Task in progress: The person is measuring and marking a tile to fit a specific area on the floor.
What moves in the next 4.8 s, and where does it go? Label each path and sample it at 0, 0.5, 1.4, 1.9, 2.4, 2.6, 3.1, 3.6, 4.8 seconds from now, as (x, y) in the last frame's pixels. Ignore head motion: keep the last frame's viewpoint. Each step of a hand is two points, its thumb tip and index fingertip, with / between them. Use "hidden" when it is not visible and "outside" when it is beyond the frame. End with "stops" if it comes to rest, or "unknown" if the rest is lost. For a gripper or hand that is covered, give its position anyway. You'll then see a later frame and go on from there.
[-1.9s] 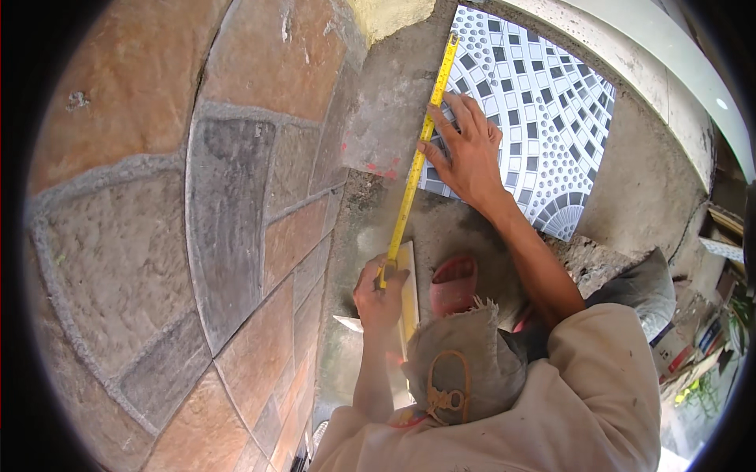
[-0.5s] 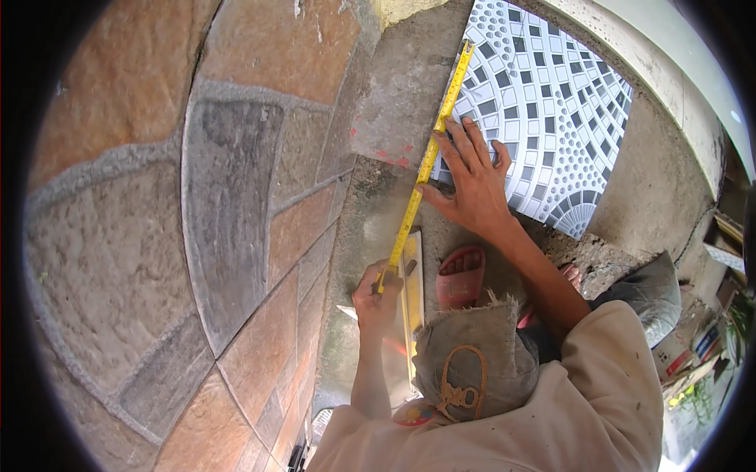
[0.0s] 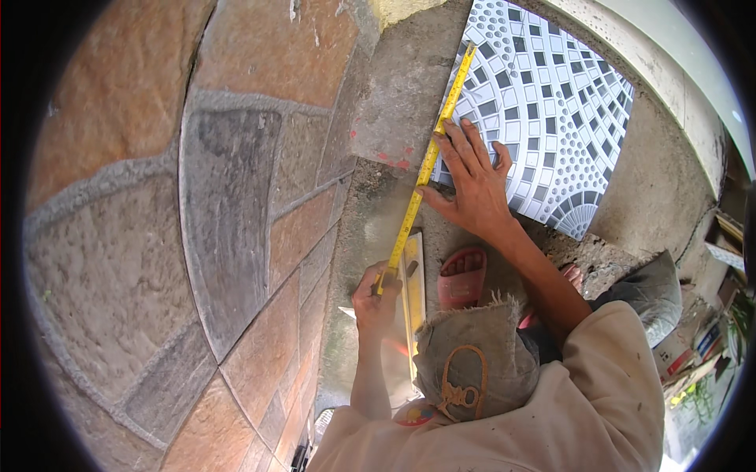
yellow and black tape measure: (385, 281) (393, 259) (412, 211) (412, 211) (417, 209) (406, 203) (488, 210) (641, 233) (607, 232)
orange pencil: hidden hidden (429, 0) outside (456, 17) (458, 36) (463, 86) (466, 138) hidden
left hand: (388, 278)/(389, 263) (413, 256)/(397, 232) outside/(452, 5) outside/(493, 1) (477, 18)/(473, 25) (452, 159)/(445, 141) (544, 219)/(523, 172) (499, 145)/(461, 128) (314, 191)/(296, 177)
right hand: (425, 186)/(440, 134) (433, 178)/(449, 125) (448, 170)/(462, 113) (457, 160)/(470, 105) (466, 159)/(477, 111) (459, 159)/(469, 115) (556, 131)/(577, 123) (679, 182)/(671, 191) (640, 163)/(657, 198)

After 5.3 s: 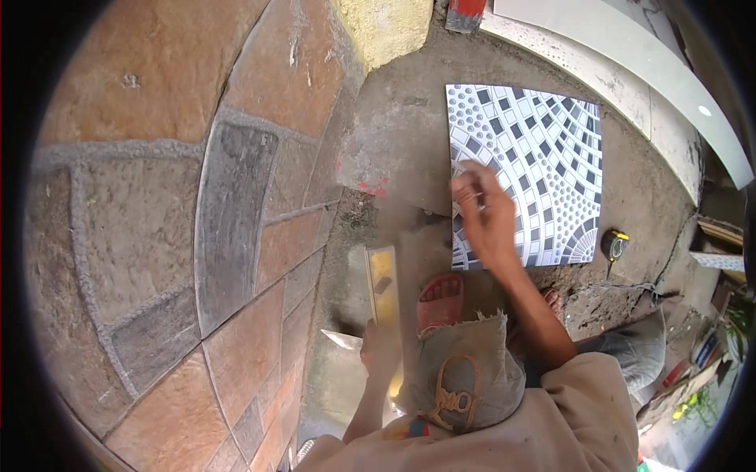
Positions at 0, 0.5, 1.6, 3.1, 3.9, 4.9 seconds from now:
yellow spirit level: (386, 321) (430, 216) (436, 176) (445, 161) (452, 162) (444, 159)
left hand: (390, 326)/(376, 316) (420, 266)/(398, 241) (411, 208)/(399, 172) (415, 176)/(402, 142) (430, 180)/(411, 146) (414, 171)/(404, 139)
right hand: (456, 178)/(463, 161) (470, 143)/(473, 141) (466, 128)/(507, 102) (458, 106)/(476, 78) stops

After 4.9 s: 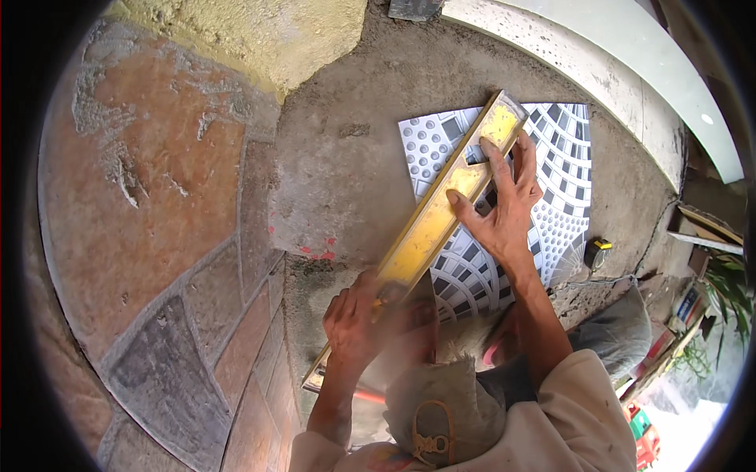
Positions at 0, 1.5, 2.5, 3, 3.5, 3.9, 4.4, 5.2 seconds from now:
patterned ceramic tile: (502, 206) (502, 206) (502, 206) (502, 206) (502, 206) (502, 207) (486, 198) (523, 208)
orange pencil: hidden (337, 318) (443, 168) (487, 123) (432, 311) (365, 412) (379, 409) hidden
yellow spirit level: (421, 238) (417, 239) (435, 229) (434, 232) (418, 251) (355, 324) (360, 368) (351, 354)
left hand: (395, 299)/(372, 263) (351, 295)/(334, 273) (450, 161)/(452, 158) (493, 121)/(490, 120) (440, 320)/(414, 295) (396, 415)/(361, 408) (396, 409)/(374, 404) (678, 330)/(638, 319)
right hand: (452, 193)/(484, 139) (447, 194)/(481, 138) (467, 189)/(499, 134) (475, 188)/(507, 131) (483, 229)/(524, 167) (641, 217)/(664, 190) (631, 228)/(640, 221) (708, 222)/(699, 230)

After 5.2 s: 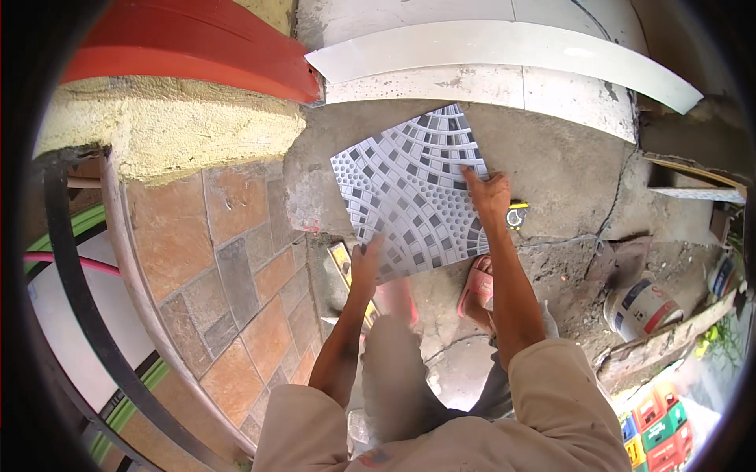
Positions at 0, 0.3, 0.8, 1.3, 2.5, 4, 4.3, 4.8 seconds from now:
patterned ceramic tile: (413, 195) (420, 283) (545, 365) outside hidden (377, 223) (376, 214) (372, 214)
left hand: (376, 232)/(378, 233) (277, 442)/(292, 432) unknown
right hand: (465, 170)/(489, 176) (608, 300)/(578, 293) unknown

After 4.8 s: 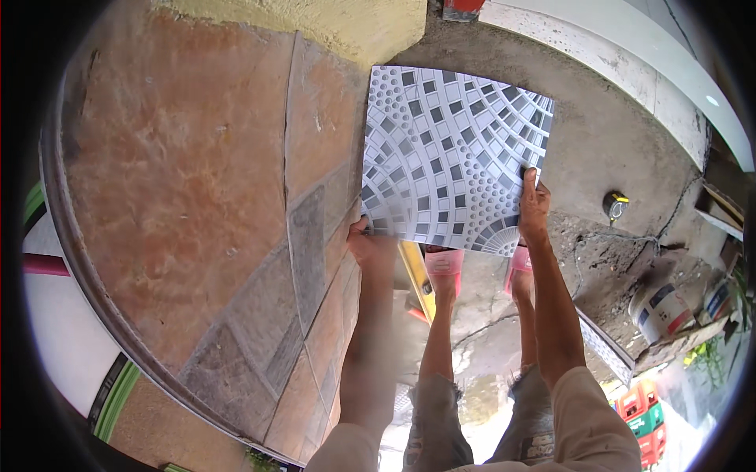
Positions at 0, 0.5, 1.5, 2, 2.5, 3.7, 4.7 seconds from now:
patterned ceramic tile: (454, 158) (384, 162) (407, 151) (400, 153) (437, 150) hidden hidden
left hand: (362, 211)/(369, 190) (317, 211)/(321, 194) (339, 197)/(341, 182) (331, 201)/(338, 183) (360, 200)/(365, 180) unknown
right hand: (531, 163)/(515, 166) (452, 167)/(451, 167) (467, 156)/(468, 158) (459, 155)/(464, 161) (501, 153)/(499, 160) unknown

